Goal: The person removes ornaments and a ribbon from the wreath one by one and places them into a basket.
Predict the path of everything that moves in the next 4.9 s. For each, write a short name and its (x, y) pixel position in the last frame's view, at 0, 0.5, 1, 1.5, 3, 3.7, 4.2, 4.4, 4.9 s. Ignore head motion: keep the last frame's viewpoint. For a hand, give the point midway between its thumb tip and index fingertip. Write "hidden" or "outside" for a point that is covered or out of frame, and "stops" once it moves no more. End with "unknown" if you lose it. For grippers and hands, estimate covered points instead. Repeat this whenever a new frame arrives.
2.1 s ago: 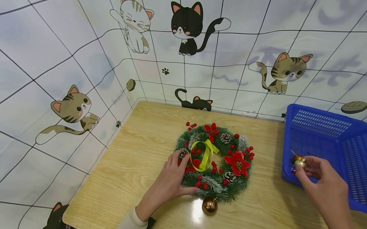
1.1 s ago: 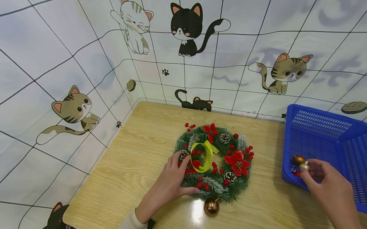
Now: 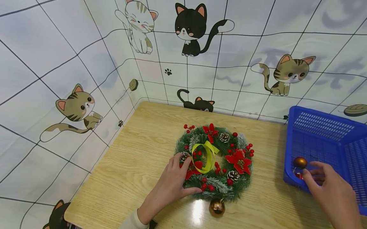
right hand: (312, 169) (311, 168) (309, 167) (302, 164) (284, 169) (278, 172) (269, 175) (266, 177) (258, 181)

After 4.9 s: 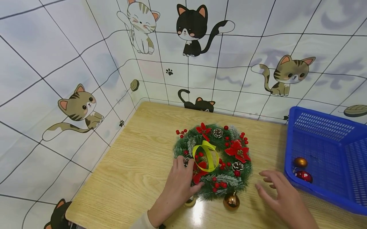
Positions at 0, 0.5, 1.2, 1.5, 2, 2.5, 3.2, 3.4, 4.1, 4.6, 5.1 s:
shiny copper ball ornament: (231, 202) (231, 202) (231, 202) (231, 202) (239, 196) (241, 194) (239, 190) (238, 189) (246, 187) (249, 184) (253, 184)
left hand: (201, 174) (201, 173) (202, 173) (201, 174) (203, 174) (204, 175) (206, 174) (206, 175) (207, 177) (199, 171) (193, 165)
right hand: (259, 181) (254, 184) (249, 186) (247, 187) (243, 189) (243, 191) (243, 189) (242, 189) (247, 186) (250, 183) (254, 183)

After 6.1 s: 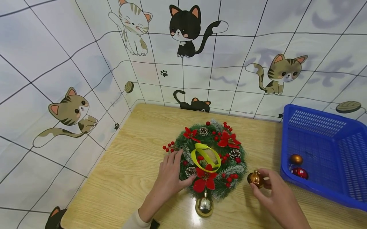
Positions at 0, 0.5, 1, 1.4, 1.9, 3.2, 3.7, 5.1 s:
shiny copper ball ornament: (256, 180) (260, 179) (263, 177) (266, 175) (271, 174) (278, 170) (282, 169) (296, 167)
left hand: (191, 163) (192, 164) (193, 164) (194, 165) (195, 165) (197, 168) (197, 170) (197, 173)
right hand: (256, 179) (261, 178) (266, 175) (268, 175) (274, 173) (283, 170) (287, 169) (303, 164)

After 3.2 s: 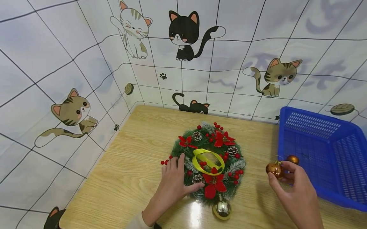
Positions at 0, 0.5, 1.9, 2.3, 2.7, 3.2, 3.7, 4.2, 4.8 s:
shiny copper ball ornament: (274, 170) (278, 168) (291, 167) (294, 168) (296, 168) (293, 169) (288, 162) stops
left hand: (195, 168) (195, 170) (195, 173) (196, 175) (197, 177) stops
right hand: (278, 170) (283, 168) (298, 164) (302, 164) (303, 165) (303, 166) (299, 166) (294, 166) (288, 168)

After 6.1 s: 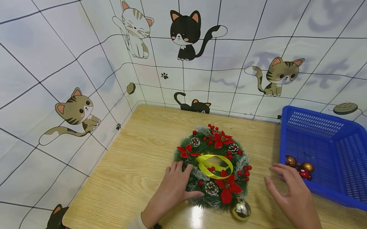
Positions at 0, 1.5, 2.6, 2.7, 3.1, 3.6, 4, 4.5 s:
large gold ball ornament: (241, 210) (241, 210) (256, 208) (255, 208) (255, 207) (256, 204) (255, 201) (255, 198)
right hand: (270, 174) (258, 182) (250, 192) (250, 193) (249, 195) (246, 200) (248, 197) (251, 192)

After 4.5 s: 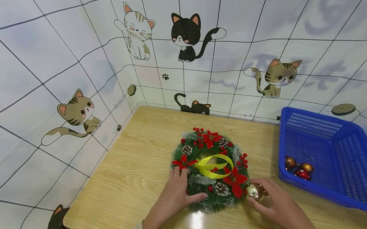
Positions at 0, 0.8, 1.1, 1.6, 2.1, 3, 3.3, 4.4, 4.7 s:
large gold ball ornament: (255, 192) (256, 190) (256, 190) (256, 196) (258, 195) (262, 183) (262, 181) (263, 179) (264, 182)
right hand: (251, 192) (253, 191) (254, 191) (252, 198) (254, 197) (259, 183) (260, 181) (260, 175) (261, 180)

